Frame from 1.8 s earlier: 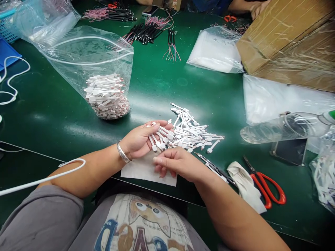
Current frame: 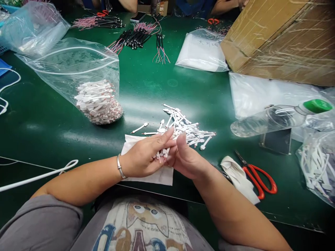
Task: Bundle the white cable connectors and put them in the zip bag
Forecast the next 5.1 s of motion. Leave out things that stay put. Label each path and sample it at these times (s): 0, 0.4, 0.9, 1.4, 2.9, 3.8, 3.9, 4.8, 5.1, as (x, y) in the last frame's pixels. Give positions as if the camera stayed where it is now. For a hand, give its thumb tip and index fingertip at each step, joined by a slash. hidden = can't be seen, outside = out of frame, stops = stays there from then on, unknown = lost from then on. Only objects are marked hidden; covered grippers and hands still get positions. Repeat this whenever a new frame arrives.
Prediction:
bundle of white cable connectors: (163, 153) (160, 160) (165, 135) (161, 138) (159, 139) (158, 141) (157, 141) hidden hidden
left hand: (171, 164)/(180, 136) (172, 181)/(184, 137) (163, 137)/(155, 120) (164, 141)/(164, 126) (161, 136)/(163, 131) (144, 121)/(164, 129) (143, 120)/(164, 129) (170, 156)/(181, 137) (156, 169)/(164, 157)
right hand: (177, 134)/(149, 146) (157, 153)/(151, 151) (162, 145)/(156, 143) (157, 149)/(152, 149) (154, 150)/(149, 149) (170, 129)/(147, 140) (168, 130)/(148, 141) (155, 151)/(160, 165) (153, 174)/(166, 184)

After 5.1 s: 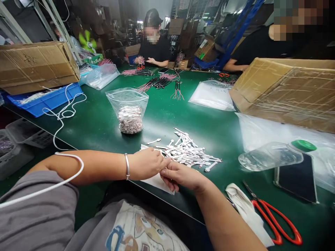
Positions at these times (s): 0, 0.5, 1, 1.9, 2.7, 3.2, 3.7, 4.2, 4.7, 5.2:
bundle of white cable connectors: hidden hidden hidden hidden hidden (173, 140) (171, 144) (169, 141) (171, 144) (170, 149)
flat white cloth: (155, 179) (155, 179) (155, 179) (155, 179) (151, 169) (158, 170) (155, 170) stops
left hand: (162, 169)/(169, 163) (145, 149)/(143, 152) (130, 97)/(126, 96) (174, 134)/(178, 132) (178, 157)/(177, 152) (175, 143)/(172, 144) (175, 147)/(169, 151) (170, 145)/(164, 150) (173, 146)/(173, 154) (174, 149)/(173, 155)
right hand: (159, 170)/(168, 183) (160, 170)/(150, 165) (160, 159)/(152, 161) (151, 184)/(152, 188) (150, 183)/(153, 188) (164, 156)/(169, 166) (178, 148)/(172, 143) (177, 152)/(179, 143) (179, 143)/(174, 139) (188, 140)/(185, 143)

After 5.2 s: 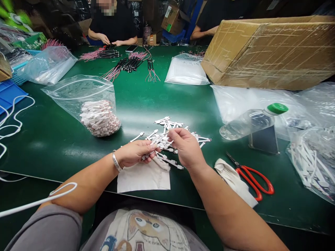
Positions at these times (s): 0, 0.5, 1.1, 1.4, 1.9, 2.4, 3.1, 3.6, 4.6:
bundle of white cable connectors: (155, 144) (149, 144) (156, 144) (154, 148) (150, 144) (153, 150) (152, 153) (152, 151) (145, 144)
left hand: (159, 145)/(160, 151) (155, 141)/(156, 146) (158, 153)/(161, 155) (160, 156)/(162, 152) (156, 143)/(162, 140) (159, 145)/(161, 138) (158, 144)/(160, 137) (159, 146)/(165, 145) (148, 134)/(149, 129)
right hand: (172, 129)/(170, 133) (154, 151)/(151, 151) (154, 151)/(150, 133) (151, 155)/(147, 134) (149, 156)/(144, 140) (146, 155)/(149, 167) (146, 158)/(148, 166) (146, 158)/(147, 166) (149, 149)/(151, 156)

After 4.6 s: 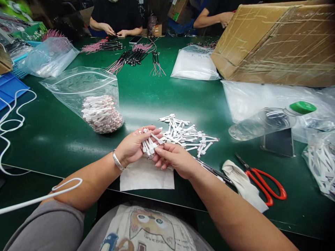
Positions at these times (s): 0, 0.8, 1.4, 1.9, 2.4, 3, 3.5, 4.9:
bundle of white cable connectors: (150, 143) (150, 142) (150, 141) (151, 141) (153, 142) (152, 142) (154, 143) (164, 146)
left hand: (153, 132)/(154, 128) (153, 133)/(155, 128) (151, 131)/(153, 126) (152, 131)/(154, 126) (152, 132)/(155, 126) (152, 133)/(156, 128) (153, 133)/(157, 130) (163, 146)/(141, 115)
right hand: (154, 149)/(156, 155) (154, 148)/(154, 155) (154, 149)/(155, 155) (154, 149)/(158, 155) (149, 157)/(151, 161) (151, 154)/(154, 159) (148, 163)/(153, 171) (158, 157)/(151, 157)

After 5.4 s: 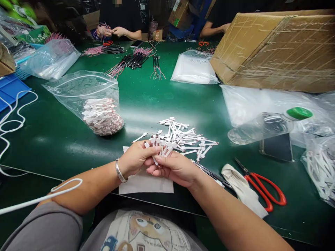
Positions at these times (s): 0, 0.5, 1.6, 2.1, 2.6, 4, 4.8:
bundle of white cable connectors: (161, 149) (161, 150) hidden (123, 114) hidden hidden hidden
bundle of white cable connectors: hidden hidden hidden hidden hidden (155, 138) (160, 125)
flat white cloth: (146, 179) (146, 179) (146, 179) (146, 179) (146, 179) (142, 176) (154, 180)
left hand: (162, 148)/(157, 155) (162, 148)/(158, 155) (168, 190)/(180, 165) (105, 122)/(107, 124) (88, 82)/(84, 75) (158, 150)/(156, 132) (158, 130)/(156, 135)
right hand: (154, 158)/(148, 158) (154, 158)/(148, 160) (149, 170)/(159, 188) (149, 174)/(141, 175) (146, 174)/(143, 180) (146, 188)/(153, 195) (150, 167)/(157, 173)

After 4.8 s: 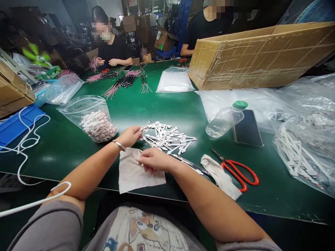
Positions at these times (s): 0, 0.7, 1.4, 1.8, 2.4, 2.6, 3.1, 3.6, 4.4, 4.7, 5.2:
bundle of white cable connectors: (144, 128) (147, 140) (148, 142) (138, 148) (138, 135) (136, 133) (138, 137) (142, 145) (141, 147) (139, 145) (138, 146)
left hand: (143, 132)/(143, 136) (148, 144)/(149, 149) (145, 142)/(147, 144) (142, 137)/(147, 143) (141, 133)/(142, 134) (140, 133)/(142, 134) (141, 139)/(147, 135) (143, 140)/(150, 138) (145, 145)/(151, 143) (141, 137)/(145, 140) (141, 136)/(146, 139)
right hand: (135, 160)/(142, 166) (145, 140)/(146, 135) (149, 135)/(152, 136) (141, 149)/(136, 149) (142, 147)/(140, 145) (142, 147)/(140, 146) (143, 144)/(142, 137) (135, 152)/(137, 159) (134, 154)/(134, 159) (136, 153)/(138, 157) (141, 143)/(144, 148)

